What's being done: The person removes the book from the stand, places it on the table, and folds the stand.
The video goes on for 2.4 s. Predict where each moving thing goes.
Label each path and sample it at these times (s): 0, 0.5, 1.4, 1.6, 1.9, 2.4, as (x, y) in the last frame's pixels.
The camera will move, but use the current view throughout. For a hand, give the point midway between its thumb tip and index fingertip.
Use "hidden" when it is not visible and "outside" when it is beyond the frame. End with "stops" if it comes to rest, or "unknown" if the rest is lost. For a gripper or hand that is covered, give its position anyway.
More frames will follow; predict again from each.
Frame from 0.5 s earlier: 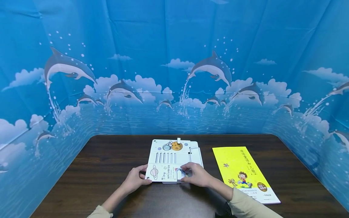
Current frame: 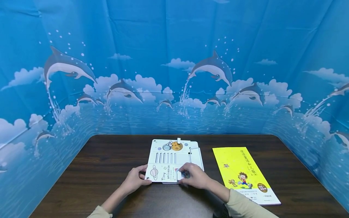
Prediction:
right hand: (175, 177) (175, 177) (176, 146) (177, 142) stops

